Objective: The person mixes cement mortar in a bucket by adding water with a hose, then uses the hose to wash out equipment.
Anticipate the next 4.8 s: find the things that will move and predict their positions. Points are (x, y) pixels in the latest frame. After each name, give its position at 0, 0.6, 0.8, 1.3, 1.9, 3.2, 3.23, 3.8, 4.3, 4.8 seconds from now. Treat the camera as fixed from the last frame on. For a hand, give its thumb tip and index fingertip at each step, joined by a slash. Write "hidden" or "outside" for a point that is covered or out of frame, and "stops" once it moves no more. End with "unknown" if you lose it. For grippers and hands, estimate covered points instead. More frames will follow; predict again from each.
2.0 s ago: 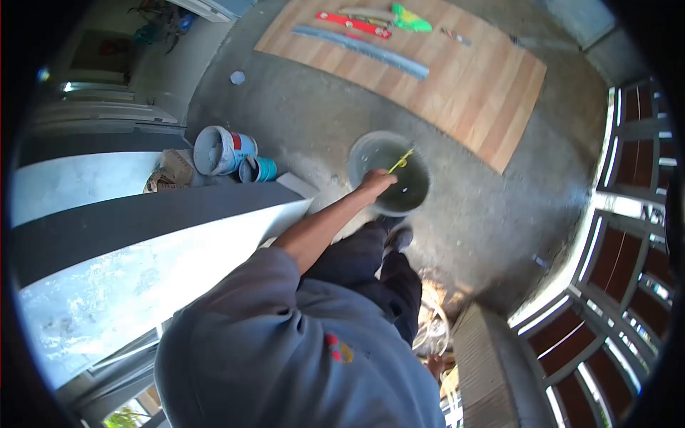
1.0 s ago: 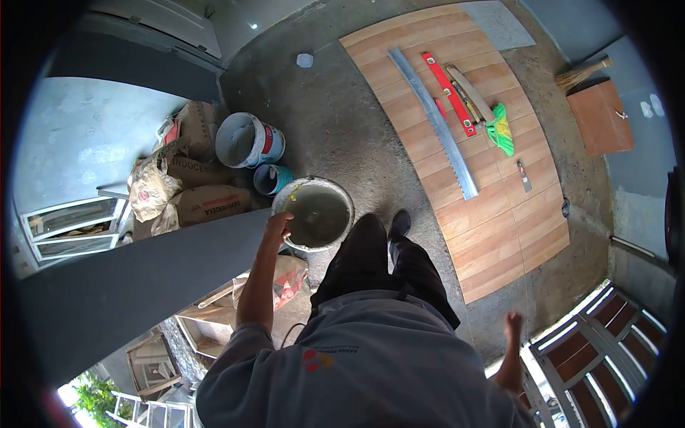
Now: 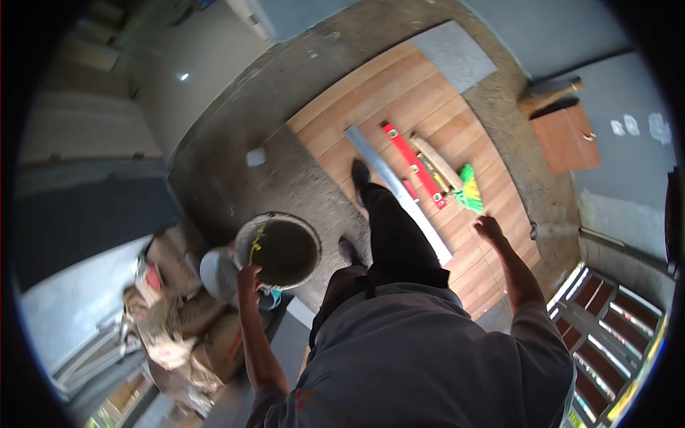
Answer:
cement-stained bucket with yellow rope handle: (279, 250) (267, 94) (265, 58) (282, 42) (296, 38) (298, 23) (296, 23) (278, 33) (260, 45) (246, 55)
left hand: (257, 267)/(254, 270) (235, 106)/(231, 110) (246, 66)/(243, 71) (276, 24)/(274, 30) (293, 22)/(291, 27) (295, 9)/(294, 13) (293, 9)/(292, 14) (273, 19)/(273, 23) (251, 32)/(251, 37) (239, 42)/(238, 47)
right hand: (475, 224)/(478, 224) (381, 92)/(384, 95) (332, 66)/(339, 76) (325, 58)/(328, 64) (330, 54)/(331, 57) (326, 33)/(328, 36) (325, 33)/(326, 36) (307, 38)/(310, 41) (287, 46)/(290, 48) (274, 53)/(277, 54)

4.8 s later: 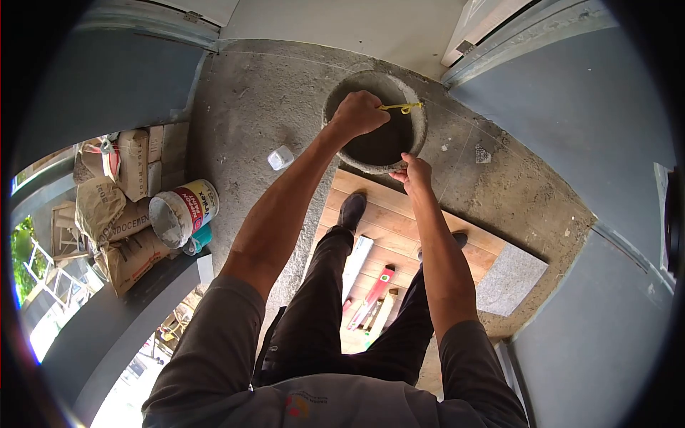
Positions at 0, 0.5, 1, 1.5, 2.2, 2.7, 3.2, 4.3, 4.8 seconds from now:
cement-stained bucket with yellow rope handle: (375, 122) (376, 125) (384, 127) (339, 112) (287, 122) (303, 144) (237, 121) (331, 178) (239, 115)
left hand: (383, 116)/(375, 115) (378, 112)/(370, 111) (389, 120)/(380, 119) (328, 95)/(324, 95) (275, 116)/(276, 115) (285, 131)/(286, 131) (224, 124)/(226, 122) (318, 183)/(315, 184) (216, 110)/(223, 109)
right hand: (403, 153)/(404, 157) (400, 153)/(403, 157) (410, 160)/(410, 163) (372, 131)/(376, 134) (337, 139)/(341, 143) (352, 157)/(356, 160) (296, 126)/(300, 128) (399, 189)/(399, 190) (297, 128)/(300, 130)

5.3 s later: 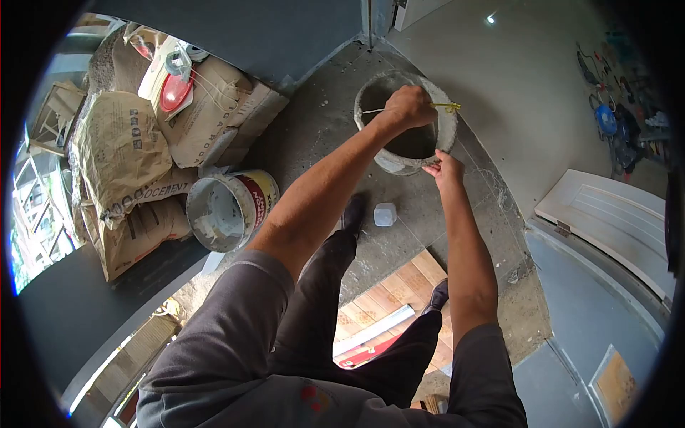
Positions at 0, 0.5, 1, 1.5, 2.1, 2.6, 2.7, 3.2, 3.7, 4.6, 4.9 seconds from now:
cement-stained bucket with yellow rope handle: (406, 121) (387, 114) (369, 93) (364, 89) (367, 109) (365, 91) (369, 94) (380, 127) (368, 118) (467, 251) (497, 307)
left hand: (429, 112)/(425, 108) (403, 95)/(400, 92) (382, 69)/(380, 67) (377, 75)/(377, 74) (377, 85)/(375, 82) (378, 80)/(376, 79) (382, 84)/(381, 83) (388, 108)/(389, 106) (381, 111)/(380, 110) (477, 269)/(468, 265) (505, 325)/(500, 322)
right hand: (437, 151)/(436, 154) (423, 141)/(422, 145) (404, 111)/(405, 116) (404, 123)/(402, 127) (405, 132)/(405, 136) (403, 124)/(401, 128) (406, 130)/(405, 134) (417, 155)/(415, 159) (405, 149)/(405, 152) (458, 273)/(454, 274) (476, 318)/(472, 319)

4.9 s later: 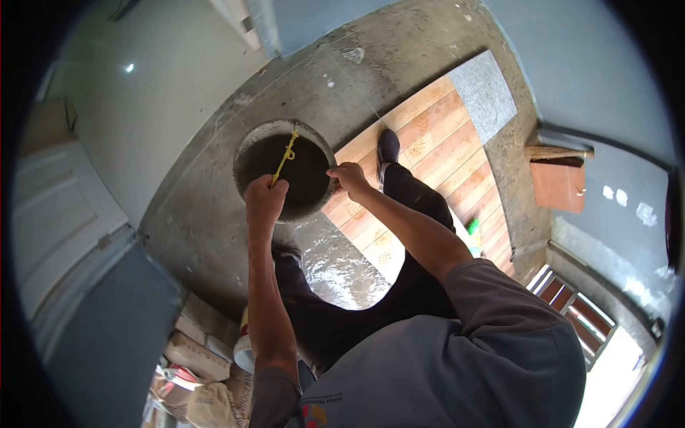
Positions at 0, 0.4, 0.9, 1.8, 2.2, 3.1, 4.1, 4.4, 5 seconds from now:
cement-stained bucket with yellow rope handle: (285, 170) (400, 92) (473, 63) (470, 22) (467, 17) (495, 6) (514, 8) (510, 2) (523, 4)
left hand: (280, 184)/(276, 193) (404, 99)/(395, 105) (486, 59)/(478, 60) (492, 18)/(485, 20) (481, 5)/(474, 8) (511, 3)/(505, 4) (526, 1)/(521, 1) outside (532, 0)/outside
right hand: (329, 171)/(332, 175) (416, 120)/(416, 126) (483, 93)/(480, 98) (486, 49)/(487, 53) (480, 34)/(480, 40) (503, 29)/(504, 32) (518, 27)/(517, 29) (514, 19)/(514, 23) (527, 21)/(528, 24)

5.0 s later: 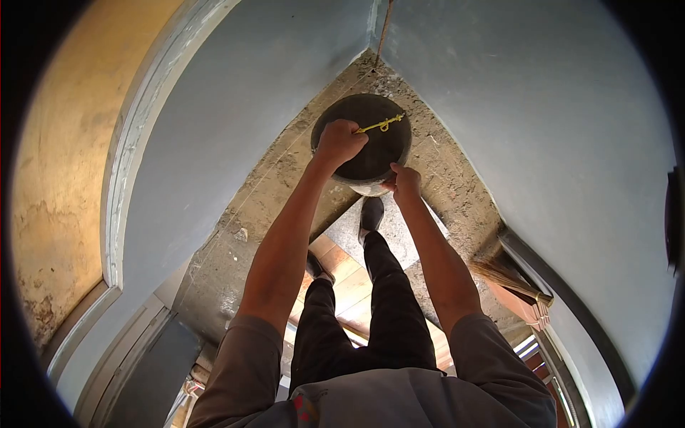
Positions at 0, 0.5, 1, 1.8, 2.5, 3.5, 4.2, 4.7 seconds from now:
cement-stained bucket with yellow rope handle: (362, 142) (377, 103) (393, 106) (391, 109) (416, 137) (450, 162) (457, 193) (461, 194)
left hand: (362, 137)/(354, 138) (384, 89)/(376, 91) (406, 105)/(397, 105) (400, 98)/(389, 96) (431, 136)/(422, 134) (473, 180)/(466, 178) (482, 210)/(479, 208) (488, 219)/(486, 215)
right hand: (392, 162)/(392, 168) (399, 119)/(398, 125) (416, 140)/(415, 147) (409, 133)/(406, 140) (427, 175)/(422, 178) (446, 202)/(441, 201) (455, 228)/(449, 225) (464, 232)/(457, 227)

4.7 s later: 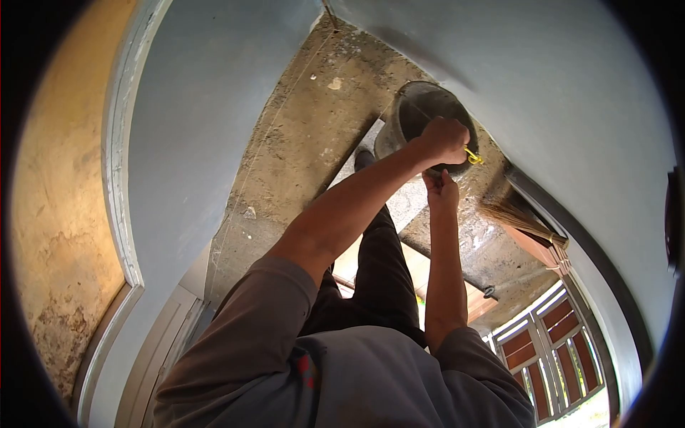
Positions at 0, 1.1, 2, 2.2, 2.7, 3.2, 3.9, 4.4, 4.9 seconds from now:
cement-stained bucket with yellow rope handle: (429, 131) (445, 178) (475, 227) (500, 227) (523, 243) (506, 256) (507, 242) (433, 221) (304, 225)
left hand: (457, 151)/(455, 148) (455, 198)/(447, 190) (494, 238)/(489, 230) (516, 239)/(512, 232) (529, 263)/(527, 257) (521, 270)/(518, 264) (514, 277)/(512, 273) (450, 256)/(448, 249) (303, 249)/(303, 244)
right hand: (445, 171)/(438, 167) (436, 205)/(430, 206) (458, 242)/(451, 240) (482, 239)/(476, 236) (494, 255)/(488, 250) (486, 267)/(481, 262) (488, 267)/(484, 262) (459, 242)/(457, 245) (351, 212)/(356, 214)

